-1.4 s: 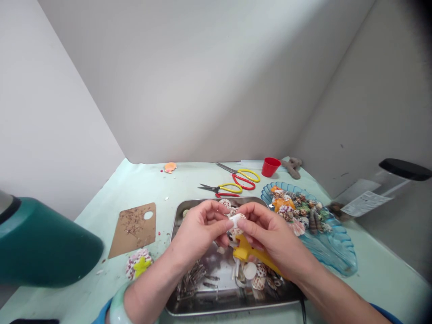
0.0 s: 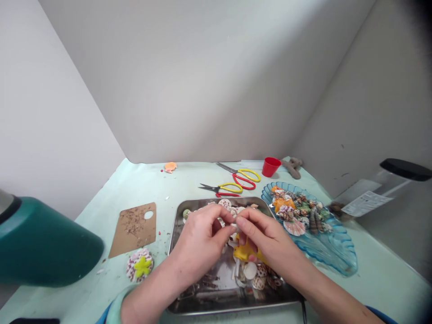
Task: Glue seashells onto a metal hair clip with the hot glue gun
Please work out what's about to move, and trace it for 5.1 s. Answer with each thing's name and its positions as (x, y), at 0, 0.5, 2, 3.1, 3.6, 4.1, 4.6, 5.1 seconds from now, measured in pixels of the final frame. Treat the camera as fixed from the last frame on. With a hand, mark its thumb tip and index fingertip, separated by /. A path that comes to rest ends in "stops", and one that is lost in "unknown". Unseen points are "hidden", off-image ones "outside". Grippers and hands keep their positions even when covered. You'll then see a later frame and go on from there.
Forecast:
left hand: (232, 226)/(232, 226) (234, 226)/(234, 225) (236, 215)/(239, 219) (236, 215)/(233, 221) (237, 217)/(237, 222) (237, 226)/(239, 221) (232, 225)/(240, 225) (232, 226)/(242, 226)
right hand: (238, 218)/(239, 232) (240, 218)/(238, 230) (244, 214)/(238, 217) (244, 220)/(238, 224) (245, 219)/(239, 221) (249, 222)/(246, 230) (251, 225)/(244, 232) (253, 226)/(242, 232)

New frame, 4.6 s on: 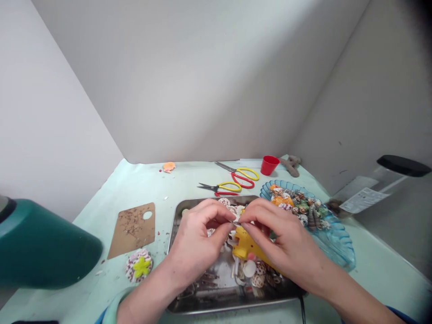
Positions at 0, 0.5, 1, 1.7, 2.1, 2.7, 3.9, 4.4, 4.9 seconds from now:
white speckled seashell with metal hair clip: (237, 223) (236, 224) (236, 219) (238, 222) (237, 222) (237, 219) (242, 237) (243, 240) (243, 242)
left hand: (230, 224)/(238, 223) (230, 225)/(239, 224) (233, 221)/(233, 219) (241, 225)/(235, 223) (241, 224)/(235, 228) (235, 222)/(229, 221) (244, 238)/(239, 237) (244, 239)/(242, 242) (244, 240)/(244, 247)
right hand: (249, 223)/(242, 230) (251, 224)/(240, 231) (249, 225)/(238, 216) (242, 223)/(242, 227) (240, 223)/(240, 227) (241, 222)/(242, 224) (244, 234)/(252, 245) (246, 235)/(248, 243) (246, 238)/(250, 244)

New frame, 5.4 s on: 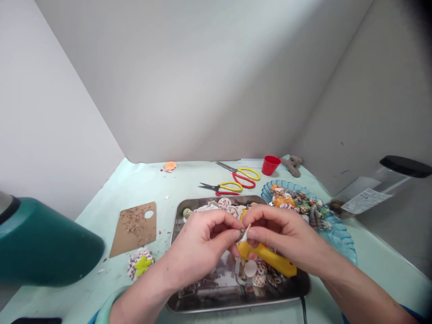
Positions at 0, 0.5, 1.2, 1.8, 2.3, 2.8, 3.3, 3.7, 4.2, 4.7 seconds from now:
white speckled seashell with metal hair clip: (244, 235) (243, 231) (243, 230) (241, 229) (240, 226) (238, 220) (234, 219) (236, 226) (238, 223) (237, 227)
left hand: (241, 234)/(246, 238) (236, 230)/(241, 233) (236, 229)/(245, 230) (236, 230)/(243, 238) (238, 228)/(244, 233) (237, 220)/(232, 216) (231, 216)/(227, 209) (231, 219)/(233, 216) (240, 225)/(239, 219) (240, 222)/(239, 219)
right hand: (248, 231)/(249, 233) (245, 225)/(247, 228) (247, 226)/(248, 229) (248, 228)/(248, 235) (247, 226)/(245, 231) (250, 222)/(248, 225) (244, 233)/(232, 228) (246, 225)/(239, 216) (245, 219)/(246, 222) (246, 224)/(244, 228)

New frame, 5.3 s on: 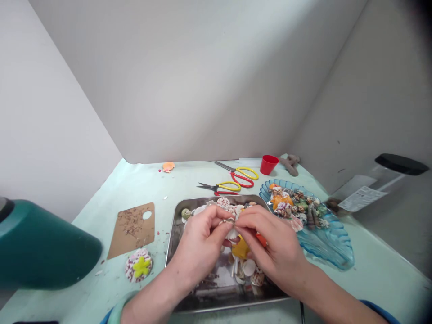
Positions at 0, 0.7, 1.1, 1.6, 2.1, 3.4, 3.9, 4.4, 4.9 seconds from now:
left hand: (235, 223)/(233, 224) (237, 219)/(236, 219) (232, 220)/(236, 224) (233, 220)/(239, 217) (232, 221)/(239, 220) (234, 222)/(240, 214) (237, 226)/(246, 219) (235, 227)/(248, 223) (234, 222)/(237, 223)
right hand: (244, 229)/(238, 231) (246, 229)/(237, 232) (247, 229)/(237, 232) (246, 228)/(240, 227) (246, 225)/(239, 225) (245, 226)/(238, 225) (247, 224)/(246, 233) (242, 221)/(251, 224) (241, 222)/(246, 226)

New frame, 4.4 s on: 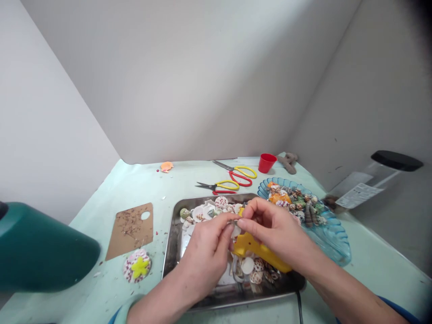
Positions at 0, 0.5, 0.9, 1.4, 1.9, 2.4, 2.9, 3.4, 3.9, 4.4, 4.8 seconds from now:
white speckled seashell with metal hair clip: (235, 227) (231, 228) (229, 226) (229, 226) (226, 230) (230, 226) (231, 228) stops
left hand: (233, 226)/(245, 222) (231, 221)/(235, 222) (231, 218)/(233, 219) (230, 222)/(232, 222) (230, 222)/(230, 225) (234, 220)/(236, 220) (233, 218)/(236, 220) (230, 221)/(232, 222) (230, 221)/(232, 223) (227, 222)/(232, 220) (232, 223)/(231, 224)
right hand: (239, 220)/(248, 222) (238, 221)/(244, 224) (240, 224)/(239, 228) (241, 224)/(239, 231) (238, 227)/(237, 235) (242, 224)/(241, 230) (239, 224)/(241, 232) (238, 225)/(241, 232) (238, 225)/(243, 236) (238, 225)/(242, 233) (236, 228)/(250, 245)

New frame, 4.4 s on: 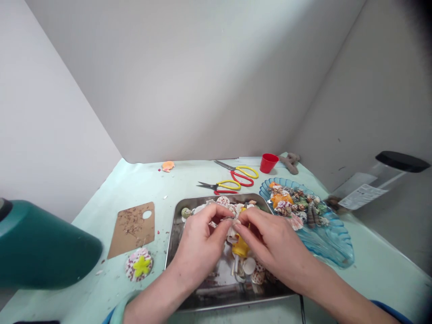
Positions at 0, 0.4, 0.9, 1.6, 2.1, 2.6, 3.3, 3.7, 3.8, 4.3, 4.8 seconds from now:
left hand: (230, 221)/(234, 220) (234, 223)/(233, 224) (230, 224)/(237, 221) (228, 225)/(233, 230) (227, 230)/(237, 231) (224, 228)/(230, 232) (224, 222)/(231, 223) (224, 225)/(232, 226) (224, 227)/(232, 229) (227, 222)/(232, 221) (228, 224)/(229, 225)
right hand: (240, 225)/(244, 233) (239, 228)/(252, 245) (240, 226)/(253, 242) (239, 227)/(249, 244) (240, 228)/(247, 242) (236, 229)/(240, 240) (236, 223)/(237, 230) (238, 226)/(237, 232) (238, 226)/(237, 234) (239, 223)/(236, 224) (238, 225)/(236, 229)

